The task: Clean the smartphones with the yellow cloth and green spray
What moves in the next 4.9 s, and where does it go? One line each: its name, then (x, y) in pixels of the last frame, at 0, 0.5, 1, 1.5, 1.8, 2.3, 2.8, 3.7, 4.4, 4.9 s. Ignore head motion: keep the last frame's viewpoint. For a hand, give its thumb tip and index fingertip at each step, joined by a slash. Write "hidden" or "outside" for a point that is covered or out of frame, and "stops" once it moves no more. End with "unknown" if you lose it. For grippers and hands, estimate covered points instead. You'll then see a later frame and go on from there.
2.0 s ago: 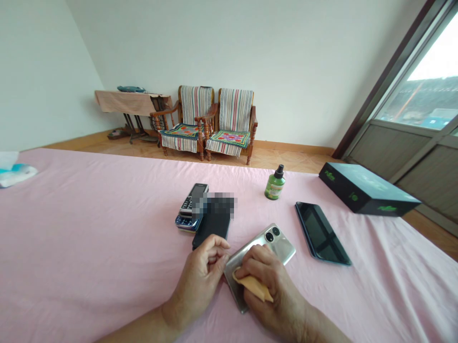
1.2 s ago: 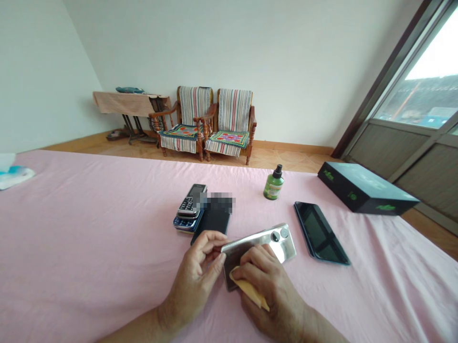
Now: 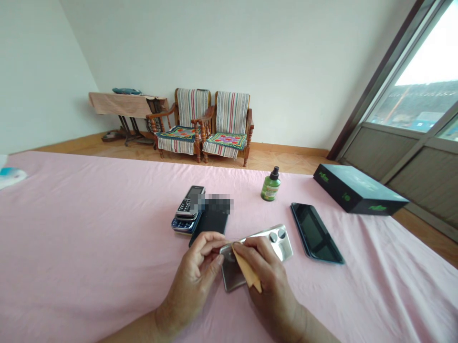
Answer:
yellow cloth: (248, 270) (243, 298) (266, 263) (269, 249) (284, 237) (309, 231) (288, 280) hidden hidden hidden
silver-backed smartphone: (256, 254) (255, 252) (251, 255) (247, 258) (252, 259) (258, 264) (262, 265) (335, 203) (308, 216) (307, 221)
left hand: (227, 251)/(225, 241) (225, 250)/(225, 240) (225, 250)/(222, 240) (225, 255)/(229, 248) (225, 279)/(242, 254) (232, 273)/(242, 262) (241, 291)/(248, 280) (240, 283)/(247, 290) (238, 284)/(246, 294) (240, 284)/(246, 293)
right hand: (252, 269)/(231, 249) (239, 289)/(229, 293) (263, 253)/(261, 267) (269, 246)/(261, 246) (282, 233)/(275, 235) (299, 226)/(295, 229) (265, 257)/(269, 275) (340, 216)/(339, 223) (309, 229)/(303, 230) (299, 225)/(316, 225)

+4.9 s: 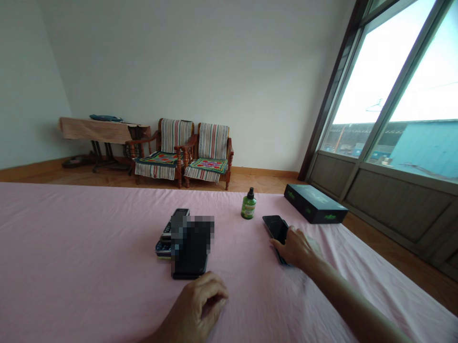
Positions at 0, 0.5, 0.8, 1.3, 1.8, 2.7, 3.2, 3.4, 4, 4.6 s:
yellow cloth: hidden hidden (251, 252) (241, 264) (241, 265) (242, 265) (243, 265) (244, 265) (259, 248) (246, 253)
silver-backed smartphone: (280, 233) (279, 234) (288, 240) stops
black smartphone with scuffed surface: (192, 248) (192, 248) (192, 248) (195, 248) (197, 249) (202, 247) (203, 239) (204, 236) (237, 281) (238, 288)
left hand: (224, 298)/(230, 306) (224, 298)/(230, 306) (212, 285)/(223, 282) (193, 278)/(193, 268) (200, 274)/(199, 265) (207, 272)/(213, 254) (206, 260)/(216, 253) (206, 247)/(215, 241) (246, 320)/(254, 307) outside/(230, 318)
right hand: (275, 238)/(288, 236) (273, 235)/(282, 233) (249, 252)/(247, 252) (237, 254)/(237, 261) (236, 258)/(235, 262) (237, 258)/(236, 262) (238, 258)/(236, 261) (240, 256)/(237, 259) (256, 240)/(252, 241) (246, 253)/(237, 252)

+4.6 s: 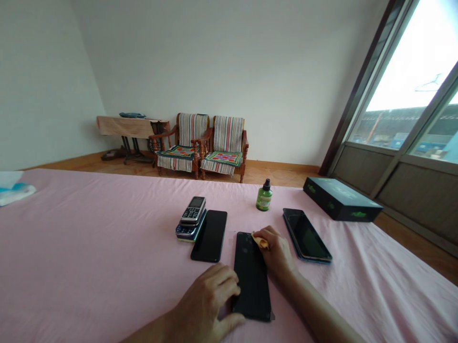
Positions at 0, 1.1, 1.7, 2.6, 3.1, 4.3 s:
yellow cloth: (260, 242) (244, 239) (243, 245) (249, 243) (260, 250) (259, 239)
left hand: (241, 323)/(244, 300) (243, 329)/(240, 304) (243, 327)/(243, 305) (245, 330)/(241, 310) (244, 327)/(245, 306) (239, 325)/(244, 301)
right hand: (260, 242)/(251, 240) (250, 241)/(236, 241) (251, 244)/(237, 245) (259, 244)/(245, 245) (270, 254)/(256, 255) (261, 239)/(247, 235)

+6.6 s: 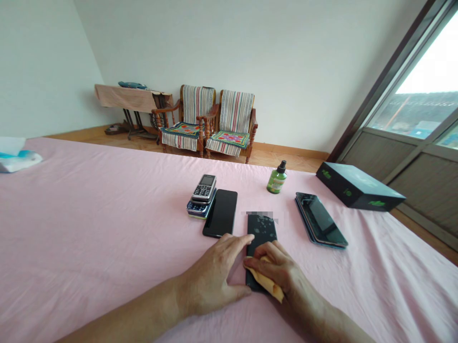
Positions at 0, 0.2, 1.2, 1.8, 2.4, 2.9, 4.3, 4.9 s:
yellow cloth: (266, 282) (268, 290) (292, 313) (282, 323) (292, 325) (308, 288) (267, 227) (259, 219)
left hand: (249, 294)/(258, 240) (248, 303)/(258, 251) (252, 300)/(259, 257) (239, 284)/(260, 256) (240, 274)/(260, 256) (239, 276)/(257, 254) (255, 299)/(257, 260) (259, 295)/(262, 285)
right hand: (257, 276)/(238, 269) (256, 281)/(239, 278) (277, 303)/(270, 312) (267, 307)/(258, 313) (272, 306)/(264, 313) (302, 279)/(283, 281) (271, 228)/(253, 220) (265, 221)/(248, 215)

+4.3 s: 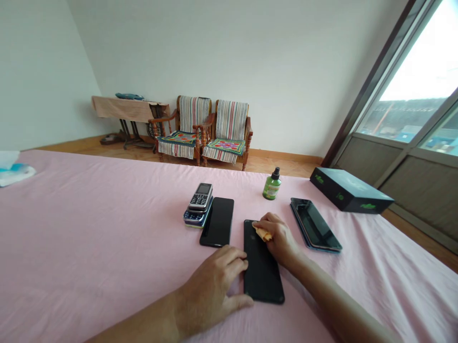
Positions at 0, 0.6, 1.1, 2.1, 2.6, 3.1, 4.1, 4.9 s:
yellow cloth: (263, 233) (255, 226) (256, 255) (276, 263) (249, 229) (266, 228) (248, 237) (258, 229)
left hand: (253, 309)/(254, 268) (256, 304)/(259, 293) (255, 304)/(256, 295) (256, 313)/(257, 271) (259, 313)/(256, 273) stops
right hand: (267, 235)/(250, 227) (261, 227)/(245, 223) (263, 255)/(241, 254) (275, 266)/(257, 255) (257, 229)/(242, 228) (273, 229)/(261, 230) (256, 235)/(240, 231) (266, 230)/(251, 227)

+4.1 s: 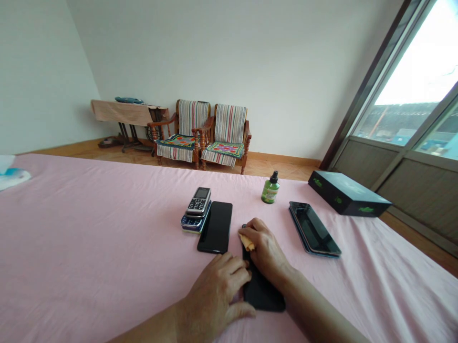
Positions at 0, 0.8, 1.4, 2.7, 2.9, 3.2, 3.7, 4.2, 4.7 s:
yellow cloth: (247, 242) (258, 234) (249, 233) (274, 235) (275, 239) (280, 250) (292, 291) (289, 277) (269, 232)
left hand: (260, 324)/(257, 284) (261, 324)/(258, 282) (261, 324)/(259, 282) (261, 323)/(258, 279) (260, 322)/(258, 278) (258, 322)/(257, 278) (259, 322)/(258, 279) (256, 314)/(257, 278) (254, 317)/(258, 278)
right hand: (255, 240)/(239, 236) (265, 235)/(250, 232) (258, 233)/(241, 228) (274, 235)/(265, 234) (275, 241)/(267, 241) (277, 251)/(271, 255) (286, 282)/(284, 300) (281, 276)/(271, 278) (271, 234)/(259, 232)

